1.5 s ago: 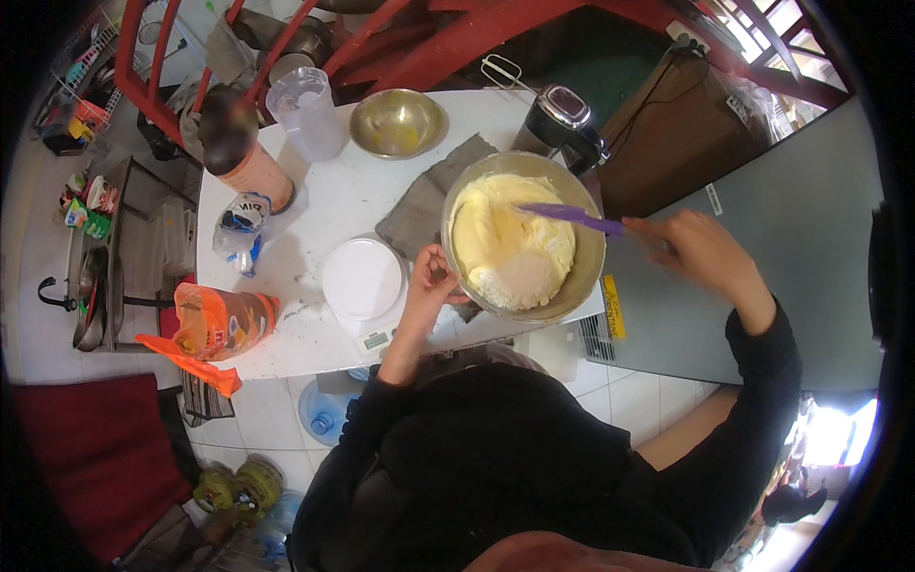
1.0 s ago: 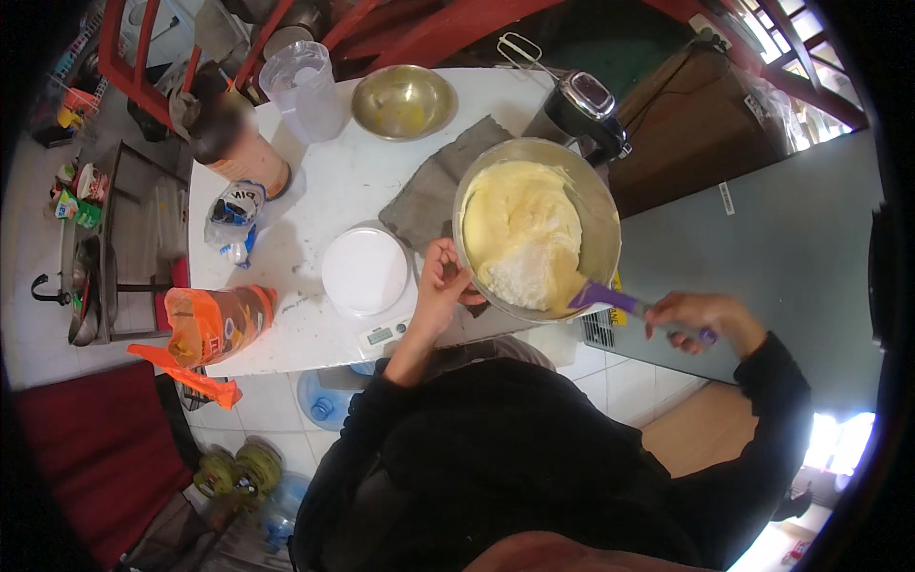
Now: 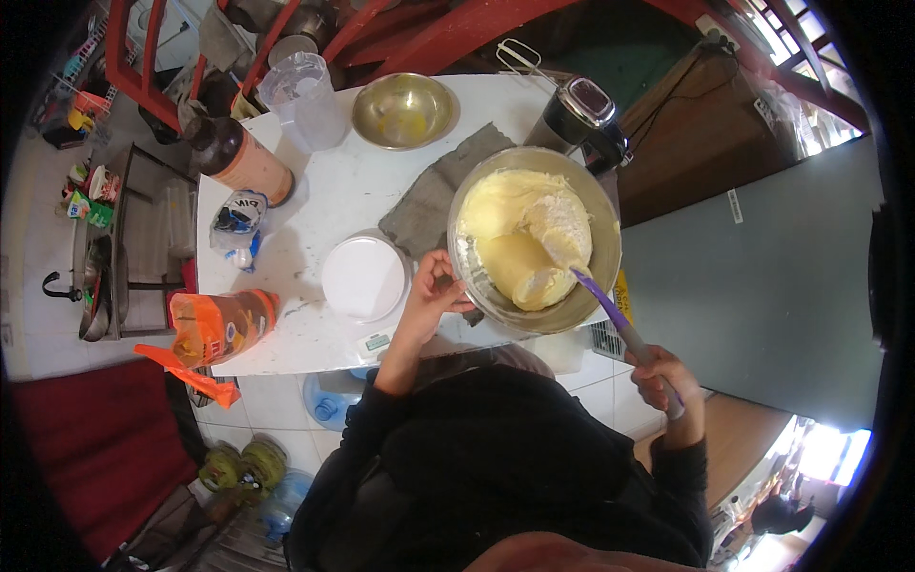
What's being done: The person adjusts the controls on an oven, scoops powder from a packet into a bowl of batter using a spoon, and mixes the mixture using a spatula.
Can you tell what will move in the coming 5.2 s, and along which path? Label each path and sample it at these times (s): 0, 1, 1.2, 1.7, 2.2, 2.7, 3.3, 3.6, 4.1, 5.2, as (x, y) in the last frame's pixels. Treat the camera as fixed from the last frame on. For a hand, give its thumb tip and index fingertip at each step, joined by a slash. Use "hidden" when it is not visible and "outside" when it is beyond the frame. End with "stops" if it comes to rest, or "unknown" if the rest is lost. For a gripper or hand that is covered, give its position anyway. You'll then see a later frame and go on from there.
purple spatula with grey handle: (618, 320) (626, 239) (611, 271) (583, 180) (579, 163) (563, 190) (568, 217) (560, 226) (554, 233) (599, 332)
left hand: (466, 283)/(455, 260) (469, 274)/(460, 256) (467, 280)/(458, 260) (468, 277)/(459, 254) (462, 276)/(458, 254) (460, 272)/(456, 256) (458, 273)/(457, 257) (457, 275)/(455, 260) (449, 268)/(449, 256) (461, 270)/(456, 260)
right hand: (644, 364)/(639, 361) (685, 281)/(679, 263) (666, 307)/(664, 278) (634, 197)/(633, 177) (644, 160)/(634, 141) (637, 160)/(615, 148) (644, 165)/(615, 166) (623, 165)/(598, 169) (612, 177)/(597, 173) (616, 333)/(635, 362)

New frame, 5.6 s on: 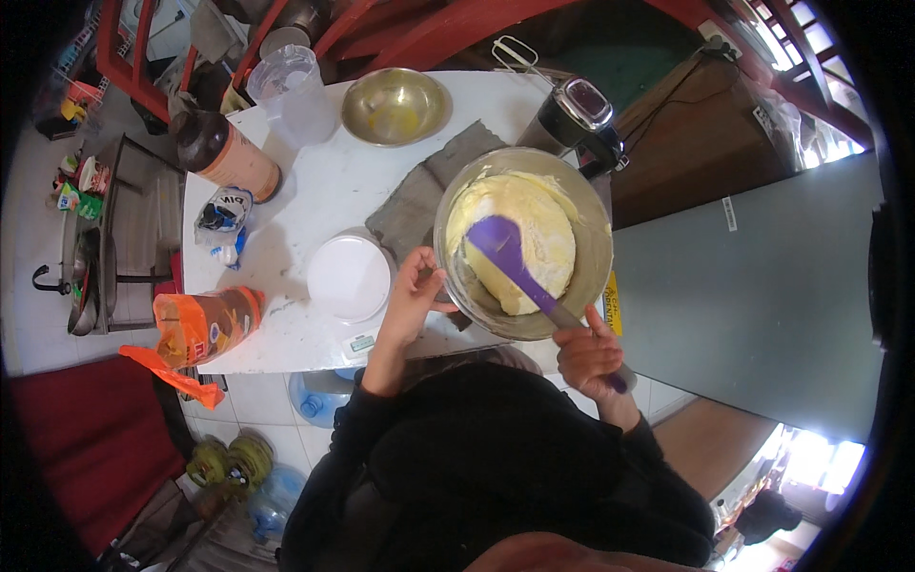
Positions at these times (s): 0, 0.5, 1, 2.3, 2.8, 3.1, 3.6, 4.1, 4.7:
purple spatula with grey handle: (540, 297) (615, 328) (552, 301) (584, 282) (551, 237) (593, 248) (632, 271) (566, 355) (543, 278)
left hand: (443, 273)/(443, 259) (444, 267)/(441, 260) (445, 266)/(442, 255) (446, 266)/(444, 257) (444, 267)/(444, 253) (445, 270)/(443, 255) (449, 277)/(443, 269) (448, 279)/(442, 264) (454, 292)/(444, 282)
right hand: (591, 308)/(591, 331) (628, 363)/(617, 355) (608, 355)/(585, 310) (652, 321)/(619, 279) (626, 266)/(581, 231) (684, 264)/(643, 230) (652, 287)/(671, 300) (576, 360)/(588, 392) (585, 300)/(582, 320)

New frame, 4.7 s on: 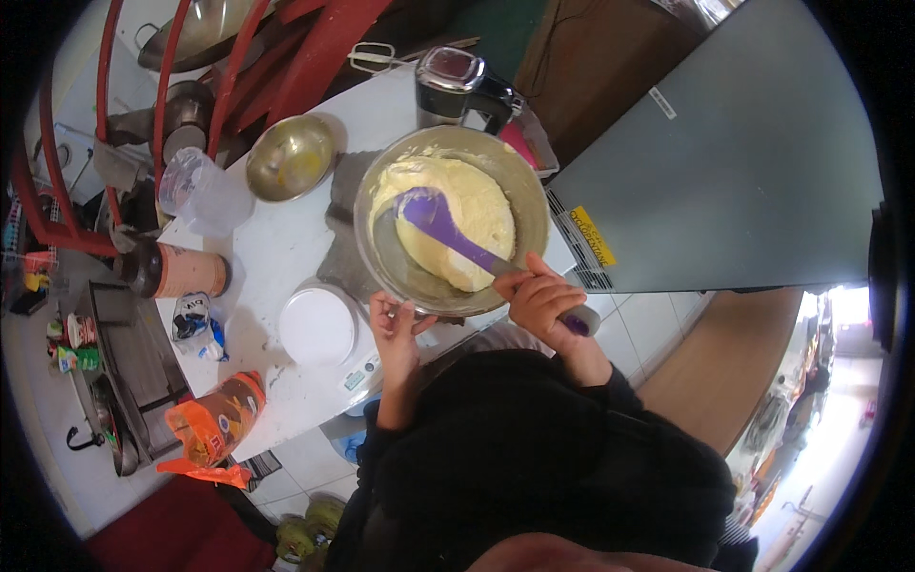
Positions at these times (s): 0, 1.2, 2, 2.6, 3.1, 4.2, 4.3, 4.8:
purple spatula with grey handle: (479, 256) (563, 240) (527, 251) (511, 232) (523, 232) (499, 308) (476, 289) (542, 245)
left hand: (410, 302)/(398, 297) (413, 295)/(400, 293) (412, 295)/(402, 293) (413, 294)/(402, 293) (416, 294)/(405, 291) (427, 298)/(415, 291) stops
right hand: (532, 259)/(535, 280) (618, 295)/(596, 262) (612, 268)/(577, 249) (609, 211)/(571, 207) (595, 242)/(584, 215) (513, 300)/(525, 338) (502, 289)/(509, 319) (625, 250)/(619, 256)

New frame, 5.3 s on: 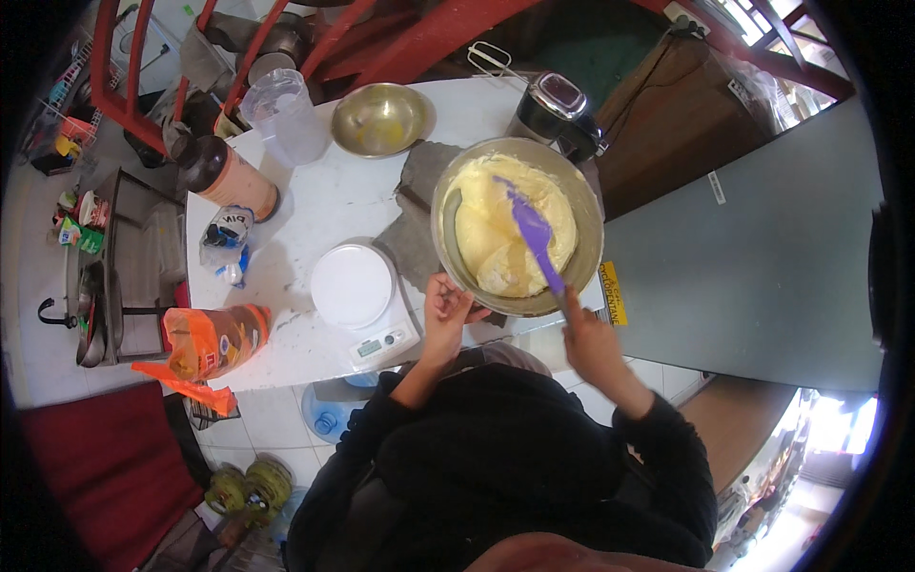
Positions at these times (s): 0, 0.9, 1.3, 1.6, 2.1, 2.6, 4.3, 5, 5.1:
purple spatula with grey handle: (546, 265) (631, 372) (602, 305) (613, 336) (682, 305) (639, 300) (655, 177) (646, 234) (644, 256)
left hand: (470, 293)/(458, 286) (462, 279)/(453, 273) (465, 281)/(456, 279) (462, 284)/(454, 283) (462, 282)/(453, 279) (463, 282)/(454, 279) (456, 275)/(447, 270) stops
right hand: (567, 333)/(572, 288) (671, 437)/(671, 390) (623, 346)/(602, 347) (640, 373)/(622, 373) (697, 353)/(689, 330) (664, 342)/(657, 324) (693, 195)/(692, 173) (688, 257)/(675, 228) (684, 284)/(673, 252)

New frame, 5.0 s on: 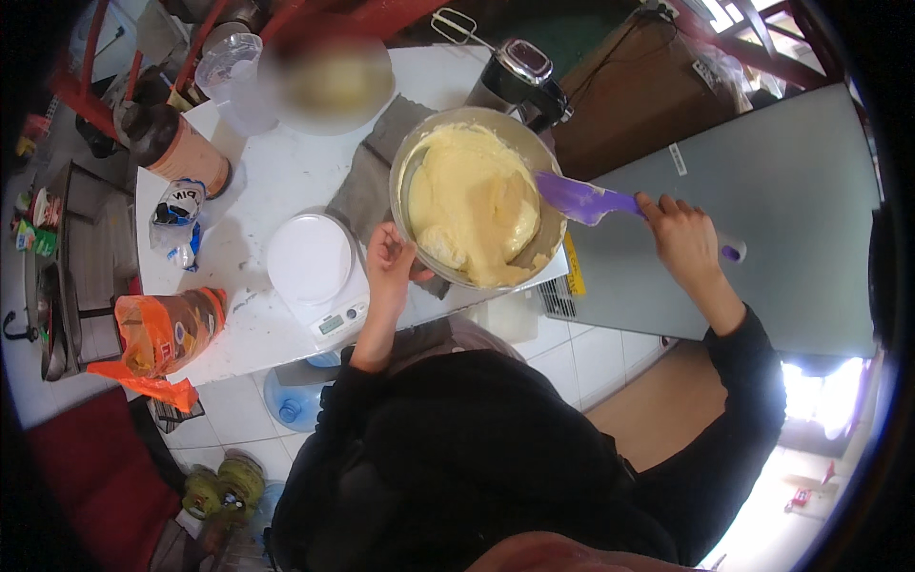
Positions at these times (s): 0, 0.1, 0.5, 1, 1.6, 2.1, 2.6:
purple spatula with grey handle: (618, 202) (617, 223) (590, 245) (544, 258) (570, 208) (588, 303) (640, 247)
left hand: (415, 242)/(406, 236) (417, 242)/(409, 235) (428, 243)/(420, 232) (424, 242)/(415, 235) (402, 248)/(398, 234) (409, 241)/(406, 238) (395, 240)/(386, 230)
right hand: (660, 226)/(647, 197) (658, 251)/(647, 220) (622, 255)/(621, 245) (582, 252)/(593, 248) (612, 208)/(616, 226) (619, 323)/(629, 332) (671, 301)/(675, 314)

